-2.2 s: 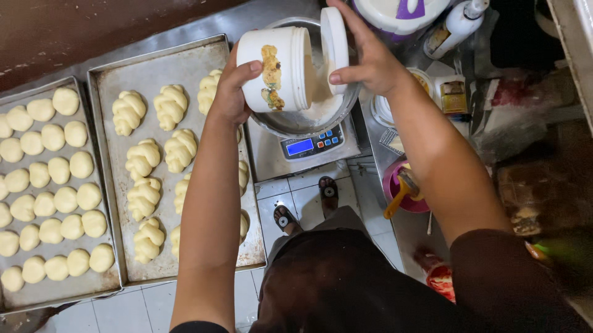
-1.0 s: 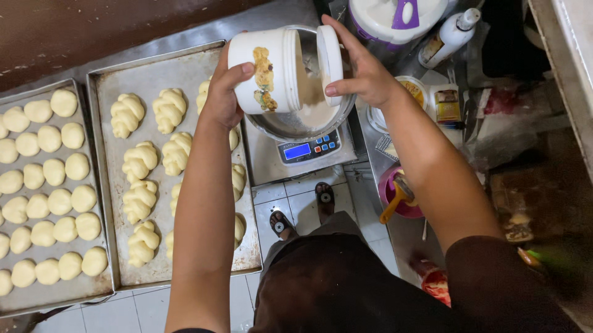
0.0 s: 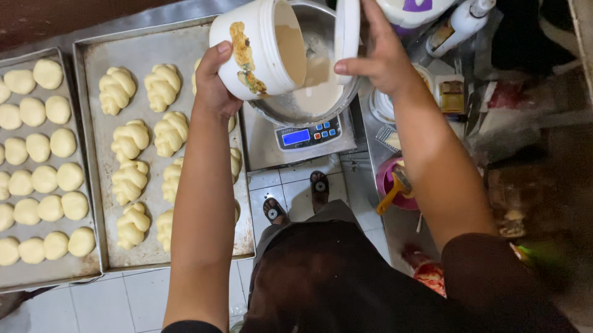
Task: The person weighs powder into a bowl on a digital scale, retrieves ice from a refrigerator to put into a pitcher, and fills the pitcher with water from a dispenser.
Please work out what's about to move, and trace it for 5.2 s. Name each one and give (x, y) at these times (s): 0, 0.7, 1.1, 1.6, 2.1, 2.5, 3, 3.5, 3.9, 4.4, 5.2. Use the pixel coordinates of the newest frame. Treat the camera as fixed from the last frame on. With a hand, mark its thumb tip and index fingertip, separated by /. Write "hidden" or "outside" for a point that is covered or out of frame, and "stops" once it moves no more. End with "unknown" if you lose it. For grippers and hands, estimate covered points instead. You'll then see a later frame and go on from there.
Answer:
white plastic tub: (258, 50) (272, 51) (269, 53) (259, 47) (263, 49) (269, 57) (307, 44) (408, 72) (420, 71) hidden hidden
white tub lid with yellow label: (347, 39) (366, 46) (363, 53) (337, 43) (322, 33) (301, 47) (347, 32) (428, 64) (432, 65) hidden hidden
steel bowl: (301, 67) (301, 67) (301, 67) (301, 67) (301, 67) (301, 67) (301, 67) (301, 67) (301, 67) (271, 49) outside
left hand: (228, 51)/(248, 38) (253, 56)/(258, 29) (250, 56)/(252, 30) (215, 58)/(242, 32) (218, 59)/(244, 34) (241, 62)/(267, 39) (289, 41)/(311, 34) (263, 101)/(248, 73) (214, 197)/(200, 180) (151, 307)/(141, 293) outside
right hand: (340, 70)/outside (363, 82)/outside (359, 86)/(366, 4) (329, 85)/(347, 5) (313, 85)/(315, 5) (307, 106)/outside (328, 97)/outside (402, 108)/(426, 27) (374, 86)/(389, 64) (333, 79)/(335, 64) outside

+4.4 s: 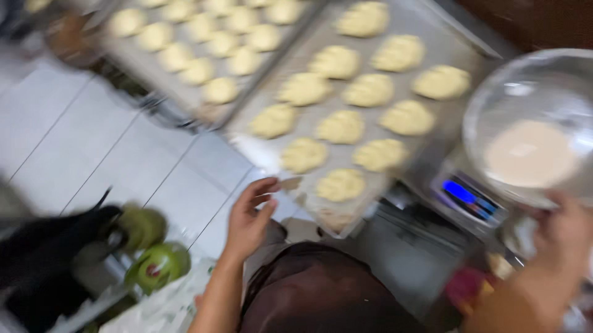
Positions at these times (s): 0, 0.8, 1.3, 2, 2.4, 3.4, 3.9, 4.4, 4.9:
steel bowl: (542, 128) (22, 167) outside outside outside outside outside outside outside
left hand: (276, 204)/(273, 185) outside/(14, 177) outside outside outside outside unknown
right hand: (540, 188)/(549, 179) (80, 139)/(83, 139) outside outside outside outside outside outside outside

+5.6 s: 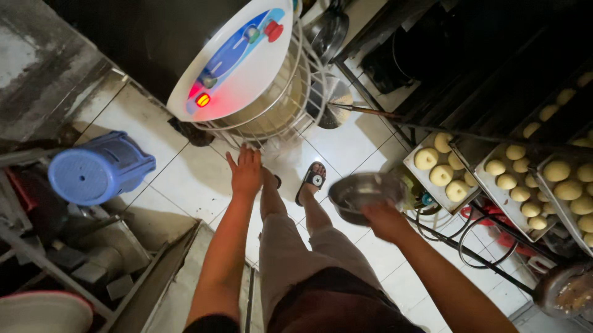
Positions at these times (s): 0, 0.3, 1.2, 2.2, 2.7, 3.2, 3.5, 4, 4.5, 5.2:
steel bowl: (366, 196) (389, 217) (393, 215) (509, 183) outside hidden hidden hidden hidden hidden
left hand: (258, 171)/(259, 158) (263, 163)/(250, 141) (276, 31)/(287, 33) (213, 96)/(179, 81) (222, 100)/(180, 84) (263, 179)/(246, 167) (220, 262)/(221, 260) (143, 331)/outside outside (64, 303)/(76, 294)
right hand: (368, 230)/(364, 218) (383, 249)/(383, 234) (385, 244)/(391, 223) (485, 302)/(480, 290) outside unknown

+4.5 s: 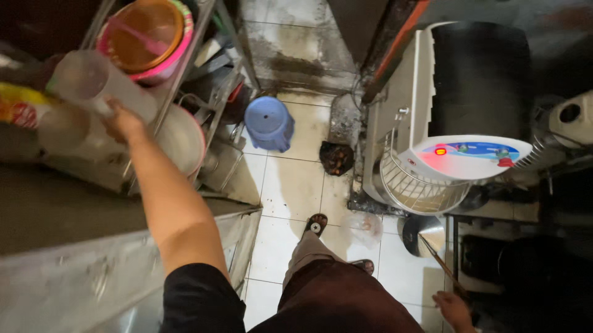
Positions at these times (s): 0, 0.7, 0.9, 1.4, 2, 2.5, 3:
translucent plastic pitcher: (102, 88) (283, 116) (342, 146) (404, 272) outside outside outside
left hand: (103, 97)/(98, 116) (273, 152)/(277, 156) (321, 169)/(319, 173) (378, 265)/(370, 256) outside outside outside
right hand: (433, 296)/(437, 296) (406, 299)/(412, 298) (402, 310)/(408, 307) outside outside outside outside

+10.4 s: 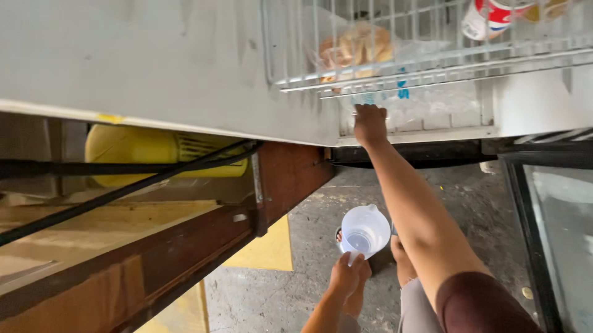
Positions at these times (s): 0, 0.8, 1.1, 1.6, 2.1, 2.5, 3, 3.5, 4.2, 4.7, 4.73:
translucent plastic pitcher: (365, 231) (384, 198) (391, 206) (394, 198) (400, 200) (400, 197) (401, 197) (419, 206) (427, 208) (432, 197) (431, 197)
clear Atlas ice bag: (403, 97) (425, 135) (417, 140) (418, 146) (411, 145) (409, 142) (408, 140) (410, 149) (417, 151) (416, 144) (415, 145)
left hand: (362, 259)/(354, 257) (387, 216)/(376, 219) (397, 214)/(393, 221) (393, 222)/(391, 224) (401, 220)/(391, 220) (391, 222)/(389, 220) (369, 191)/(355, 193) (376, 216)/(377, 224) (399, 220)/(393, 228) (407, 211)/(399, 218) (406, 211)/(399, 217)
right hand: (358, 118)/(356, 102) (423, 206)/(413, 198) (416, 206)/(408, 200) (414, 218)/(406, 213) (417, 210)/(416, 204) (398, 210)/(386, 222) (394, 224)/(397, 225) (410, 229)/(410, 231) (415, 228)/(422, 230) (423, 223)/(424, 225) (423, 221)/(424, 229)

